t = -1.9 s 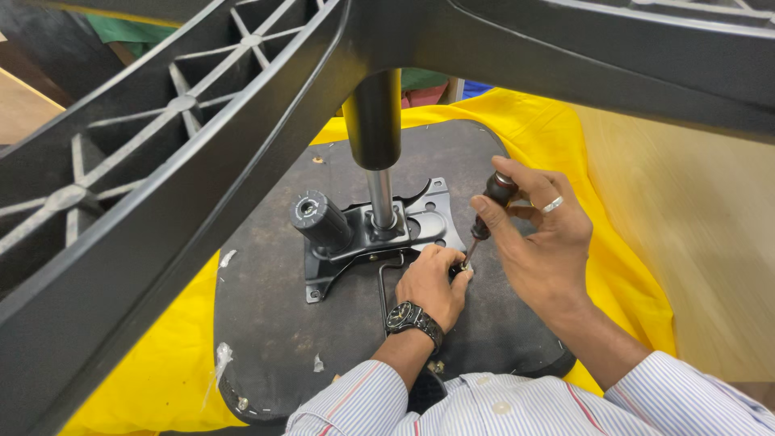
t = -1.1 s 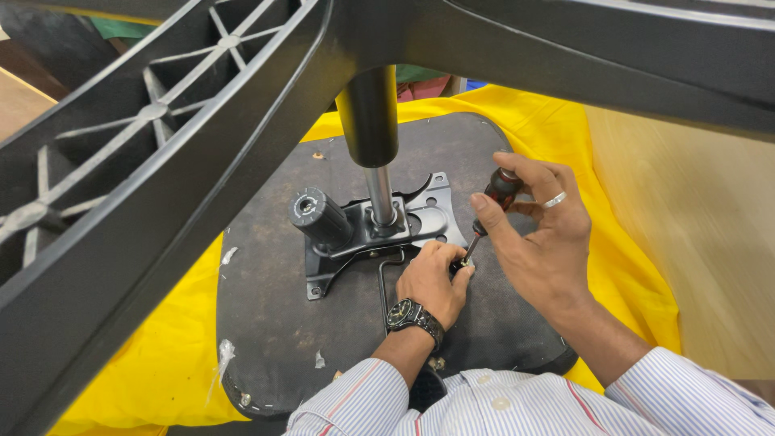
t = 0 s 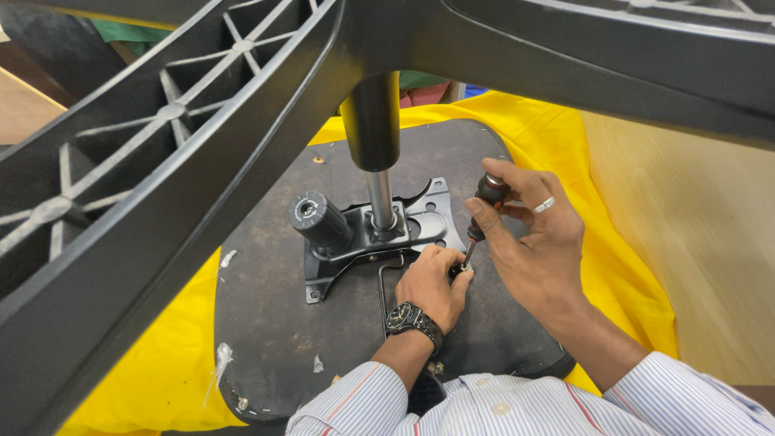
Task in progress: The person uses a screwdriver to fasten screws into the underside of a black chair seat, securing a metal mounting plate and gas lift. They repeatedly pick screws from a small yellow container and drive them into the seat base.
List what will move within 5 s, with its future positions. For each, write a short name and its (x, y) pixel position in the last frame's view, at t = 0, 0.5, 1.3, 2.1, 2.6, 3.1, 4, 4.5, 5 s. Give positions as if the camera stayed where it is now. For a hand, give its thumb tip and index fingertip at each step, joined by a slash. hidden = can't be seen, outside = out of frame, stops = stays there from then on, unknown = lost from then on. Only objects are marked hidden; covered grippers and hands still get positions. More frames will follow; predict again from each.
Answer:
black and red screwdriver: (481, 216) (480, 215) (475, 216) (477, 219) (476, 212) (467, 215) (468, 214) (470, 211) (467, 206)
right hand: (476, 208)/(489, 165) (473, 208)/(487, 161) (471, 211)/(485, 167) (463, 214)/(476, 170) (479, 199)/(483, 150) (467, 201)/(467, 156) (461, 195)/(469, 154) (460, 189)/(468, 150) (458, 185)/(466, 146)

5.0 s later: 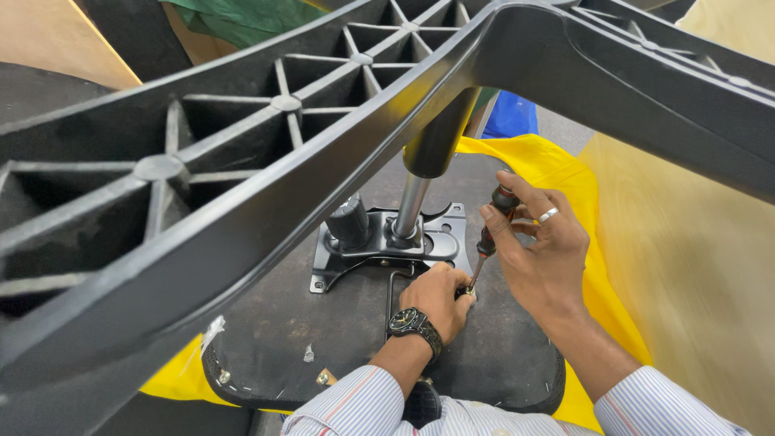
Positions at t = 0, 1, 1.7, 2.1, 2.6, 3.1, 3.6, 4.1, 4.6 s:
black and red screwdriver: (489, 235) (502, 245) (499, 246) (501, 242) (507, 241) (532, 234) (564, 255) (521, 291) (521, 289)
small metal screw: (470, 292) (471, 293) (469, 292) (469, 294) (468, 293) (471, 286) (468, 270) (470, 262) (397, 242)
left hand: (472, 299)/(468, 290) (474, 299)/(471, 287) (472, 300)/(467, 288) (471, 300)/(466, 288) (472, 299)/(467, 289) (474, 294)/(467, 291) (467, 275)/(464, 270) (467, 267)/(465, 258) (389, 239)/(399, 266)
right hand: (485, 213)/(500, 177) (507, 233)/(518, 193) (493, 231)/(512, 194) (504, 230)/(519, 189) (513, 229)/(528, 188) (548, 220)/(572, 185) (539, 246)/(570, 208) (488, 296)/(499, 291) (492, 295)/(500, 291)

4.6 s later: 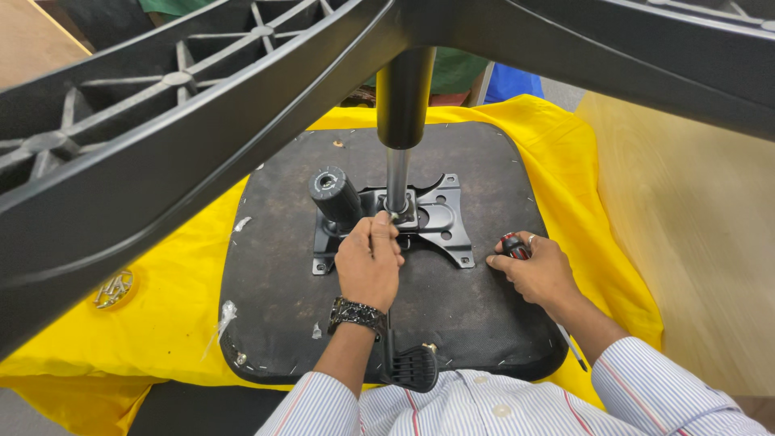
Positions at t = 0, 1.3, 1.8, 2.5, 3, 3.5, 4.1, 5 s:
small metal screw: (392, 216) (352, 259) (351, 276) (262, 290) hidden hidden hidden hidden
small yellow container of screws: (113, 288) (113, 288) (113, 288) (113, 288) (113, 288) (122, 296) (138, 308) (132, 317)
left hand: (383, 213)/(396, 238) (350, 268)/(355, 267) (345, 282)/(349, 282) (262, 299)/(264, 297) (155, 304)/(146, 309) (158, 306)/(155, 309) (171, 318)/(168, 317) (166, 327)/(163, 324)
right hand: (490, 260)/(499, 256) (484, 262)/(502, 252) (479, 262)/(504, 246) (475, 266)/(510, 242) (471, 263)/(510, 245) stops

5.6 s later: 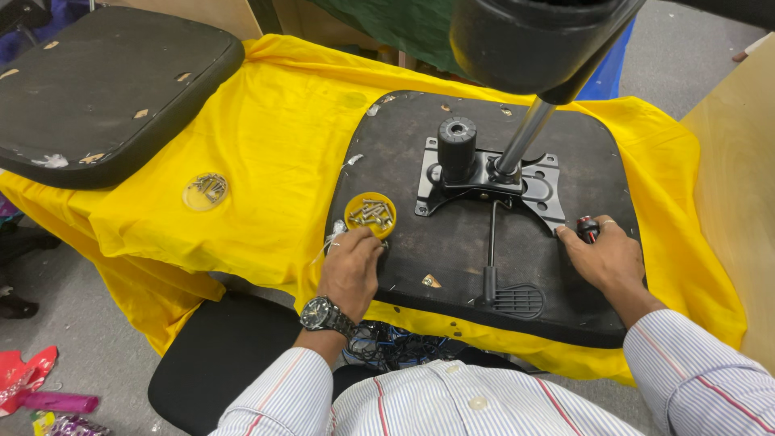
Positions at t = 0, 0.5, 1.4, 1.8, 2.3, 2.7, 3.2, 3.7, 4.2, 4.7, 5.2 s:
black and red screwdriver: (590, 231) (591, 233) (580, 233) (589, 240) (581, 262) (561, 161) (568, 139) (583, 104) (575, 129) (491, 217) (433, 214)
small yellow container of screws: (371, 216) (396, 233) (388, 224) (384, 219) (378, 215) (367, 212) (372, 207) (373, 202) (369, 209) (371, 197) (376, 189)
left hand: (376, 248)/(376, 243) (386, 253)/(384, 247) (405, 244)/(362, 205) (401, 242)/(356, 202) (405, 228)/(371, 193) (402, 230)/(386, 200) (390, 224)/(382, 200) (390, 217)/(385, 193) (379, 215)/(359, 186) (393, 220)/(365, 179) (338, 240)/(338, 238)
right hand: (559, 231)/(594, 224) (561, 231)/(592, 226) (557, 236)/(581, 225) (571, 250)/(588, 230) (553, 232)/(576, 224) (543, 57)/(565, 51) (542, 49)/(559, 63) (544, 60)/(560, 64) (535, 84)/(556, 89) (472, 191)/(494, 164) (429, 199)/(458, 173)

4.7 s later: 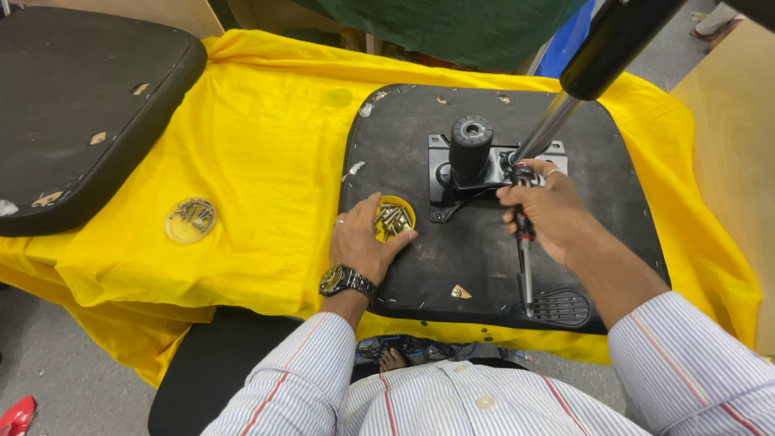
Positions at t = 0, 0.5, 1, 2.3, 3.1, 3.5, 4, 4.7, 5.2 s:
black and red screwdriver: (523, 226) (464, 231) (400, 241) (369, 255) (376, 251) (380, 250) (380, 246) (368, 268) (380, 260)
left hand: (413, 237)/(375, 194) (355, 268)/(352, 263) (385, 301)/(372, 291) (380, 298)/(370, 292) (385, 291)/(378, 288) (387, 290)/(381, 282) (387, 291)/(380, 281) (378, 295)/(371, 297) (385, 295)/(373, 296)
right hand: (503, 200)/(518, 166) (460, 216)/(487, 182) (384, 246)/(416, 197) (358, 265)/(353, 220) (361, 272)/(362, 223) (364, 269)/(362, 222) (365, 262)/(361, 219) (354, 290)/(351, 248) (369, 279)/(364, 240)

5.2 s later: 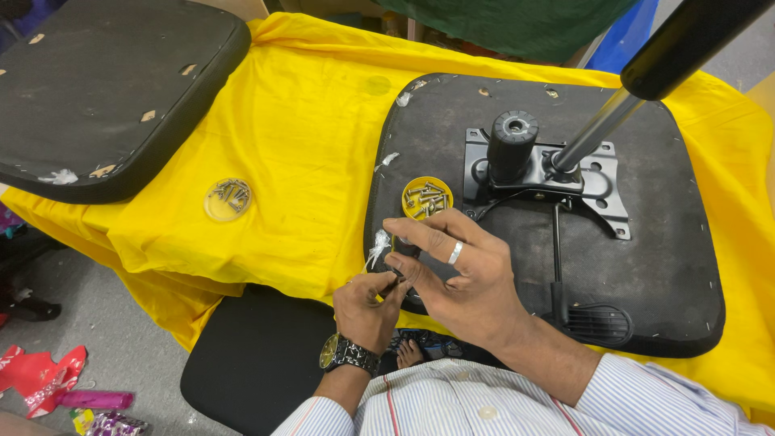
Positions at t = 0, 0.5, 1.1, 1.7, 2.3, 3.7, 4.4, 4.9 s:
black and red screwdriver: (404, 247) (398, 251) (387, 248) (391, 238) stops
right hand: (392, 265)/(390, 226) (386, 268)/(380, 233) (389, 265)/(373, 224) (384, 258)/(375, 212) (381, 262)/(373, 215) (390, 246)/(384, 202) (390, 248)/(384, 202) (386, 249)/(377, 205)

